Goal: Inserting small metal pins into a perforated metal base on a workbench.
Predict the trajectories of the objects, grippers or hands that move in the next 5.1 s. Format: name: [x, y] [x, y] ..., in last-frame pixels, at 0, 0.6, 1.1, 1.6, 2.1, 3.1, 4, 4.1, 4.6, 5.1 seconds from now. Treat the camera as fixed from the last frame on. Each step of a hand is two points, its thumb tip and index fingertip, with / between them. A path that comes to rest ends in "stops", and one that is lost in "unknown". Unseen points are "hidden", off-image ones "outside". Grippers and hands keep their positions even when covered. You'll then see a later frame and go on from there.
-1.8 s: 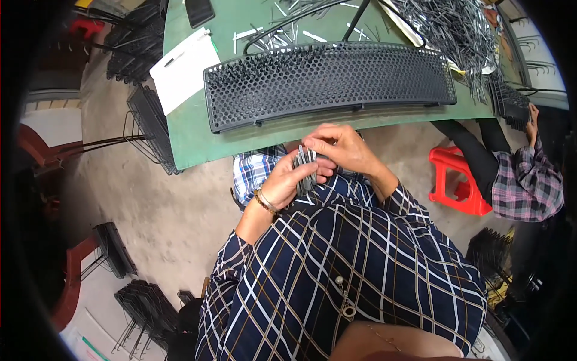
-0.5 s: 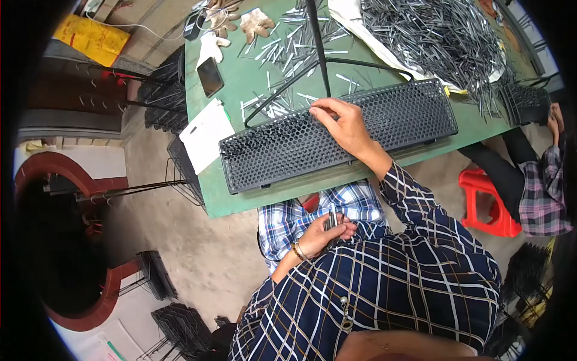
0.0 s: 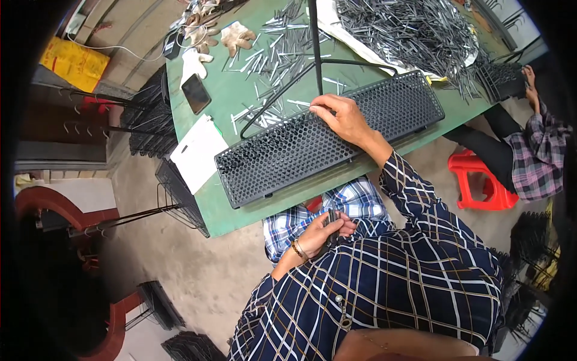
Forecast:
bundle of thin metal pins: [332, 227] [324, 217] [319, 205] [311, 187] [319, 192] [318, 195] [326, 197] [325, 198] [315, 191] [312, 193]
left hand: [341, 220]/[347, 218] [331, 212]/[338, 210] [327, 199]/[335, 196] [319, 180]/[327, 174] [327, 181]/[336, 177] [325, 184]/[331, 178] [329, 185]/[338, 180] [329, 185]/[338, 180] [324, 181]/[331, 173] [324, 181]/[332, 175]
right hand: [316, 109]/[316, 104] [311, 121]/[310, 115] [313, 118]/[312, 111] [315, 143]/[314, 139] [317, 136]/[312, 139] [309, 118]/[311, 112] [319, 100]/[317, 94] [315, 103]/[314, 97] [316, 147]/[316, 144] [317, 137]/[315, 136]

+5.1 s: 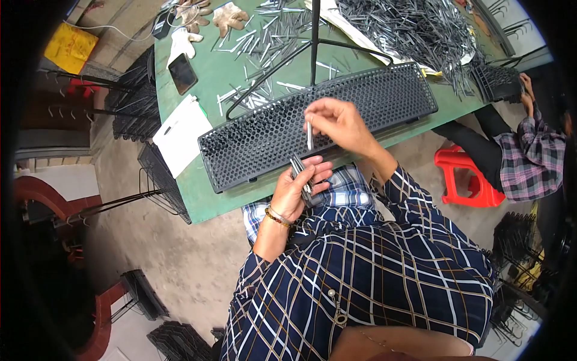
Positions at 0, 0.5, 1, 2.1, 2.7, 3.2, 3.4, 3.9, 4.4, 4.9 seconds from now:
small pinch of metal pins: hidden hidden hidden [301, 162] [300, 117] [301, 152] [301, 138] hidden hidden hidden
left hand: [314, 165]/[322, 159] [319, 172]/[326, 167] [321, 174]/[328, 167] [307, 167]/[316, 162] [296, 163]/[309, 159] [299, 163]/[305, 156] [296, 160]/[302, 153] [300, 164]/[309, 159] [304, 167]/[313, 161] [307, 169]/[316, 163]
right hand: [310, 119]/[306, 118] [303, 94]/[301, 89] [304, 102]/[305, 99] [299, 154]/[297, 155] [303, 101]/[296, 104] [300, 140]/[295, 141] [302, 124]/[297, 122] [299, 101]/[295, 94] [298, 104]/[294, 97] [297, 111]/[293, 103]

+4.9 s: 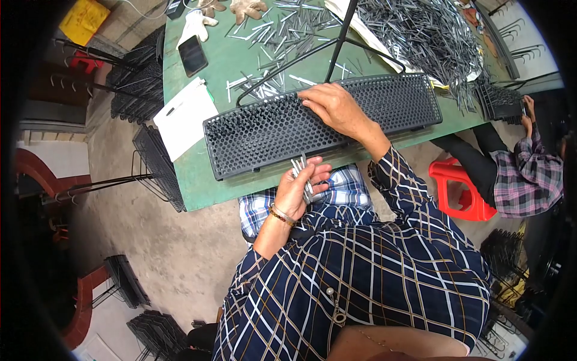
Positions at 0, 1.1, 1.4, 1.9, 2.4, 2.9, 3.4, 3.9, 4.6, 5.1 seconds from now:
left hand: [311, 164]/[320, 160] [315, 168]/[326, 164] [316, 169]/[326, 163] [316, 168]/[327, 163] [311, 166]/[321, 163] [307, 160]/[321, 156] [314, 172]/[321, 161] [318, 181]/[323, 165] [318, 176]/[328, 167] [318, 176]/[328, 167]
right hand: [307, 105]/[304, 98] [301, 108]/[301, 103] [310, 98]/[311, 94] [308, 99]/[308, 91] [293, 111]/[290, 100] [303, 154]/[303, 152] [309, 96]/[309, 90] [309, 100]/[308, 95] [307, 103]/[307, 97] [304, 107]/[304, 100]

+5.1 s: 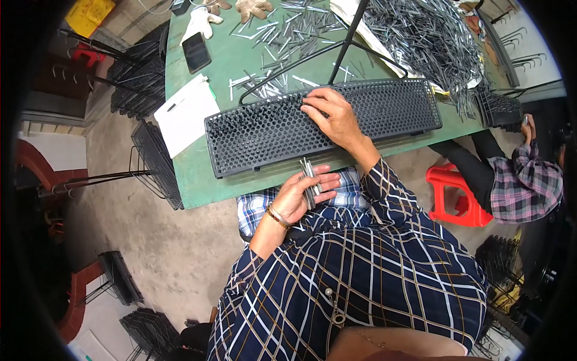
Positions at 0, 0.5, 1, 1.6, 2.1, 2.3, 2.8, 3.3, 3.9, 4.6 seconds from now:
bundle of thin metal pins: [310, 182] [300, 176] [288, 183] [253, 193] [256, 194] [258, 194] [260, 194] [257, 190] [261, 191] [256, 188]
small pinch of metal pins: hidden hidden [296, 175] [237, 147] hidden hidden hidden hidden hidden hidden
left hand: [318, 176]/[329, 168] [306, 168]/[319, 160] [294, 165]/[306, 160] [248, 171]/[262, 164] unknown
right hand: [307, 108]/[308, 101] [297, 148]/[295, 147] [290, 156]/[289, 156] [240, 130]/[236, 126] [212, 133]/[211, 126] [215, 136]/[212, 129] [217, 138]/[213, 132] [243, 157]/[243, 158] [215, 130]/[213, 123] [223, 142]/[221, 134]

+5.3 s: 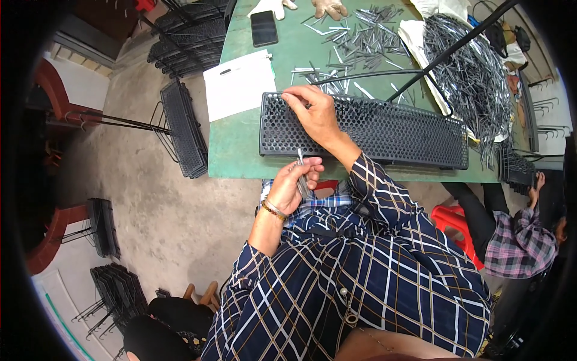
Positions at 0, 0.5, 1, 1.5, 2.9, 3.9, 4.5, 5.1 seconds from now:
bundle of thin metal pins: [301, 177] [306, 182] [300, 187] [308, 184] [345, 203] [333, 196] [344, 208] [336, 199]
left hand: [308, 165]/[319, 159] [311, 167]/[324, 164] [305, 165]/[315, 162] [317, 165]/[324, 161] [362, 194]/[369, 196] [346, 187]/[353, 187] [361, 195]/[368, 202] [352, 190]/[359, 194]
right hand: [288, 97]/[289, 92] [282, 108]/[284, 104] [281, 124]/[284, 120] [330, 149]/[323, 142] [385, 247]/[375, 255] [382, 230]/[380, 233] [370, 187]/[363, 181] [353, 181]/[351, 179]

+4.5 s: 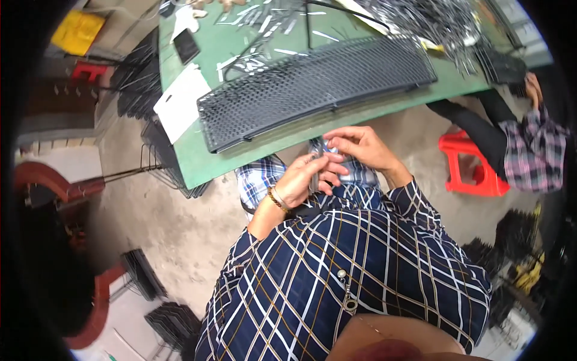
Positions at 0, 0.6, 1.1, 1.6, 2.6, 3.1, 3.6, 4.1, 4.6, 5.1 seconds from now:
bundle of thin metal pins: [314, 176] [302, 169] [301, 182] [303, 188] [294, 176] [294, 175] [294, 176] [292, 170] [275, 162] [263, 157]
left hand: [325, 156]/[340, 160] [313, 153]/[326, 155] [308, 175]/[313, 161] [309, 180]/[318, 179] [300, 169]/[307, 161] [300, 168]/[308, 161] [301, 167]/[309, 162] [297, 165]/[308, 160] [277, 155]/[292, 152] [263, 148]/[279, 142]
right hand: [337, 143]/[329, 140] [310, 144]/[310, 142] [238, 92]/[240, 87] [224, 100]/[223, 93] [225, 103]/[223, 95] [227, 107]/[221, 99] [228, 109]/[223, 104] [231, 106]/[223, 101] [234, 104]/[228, 98] [260, 140]/[261, 140]

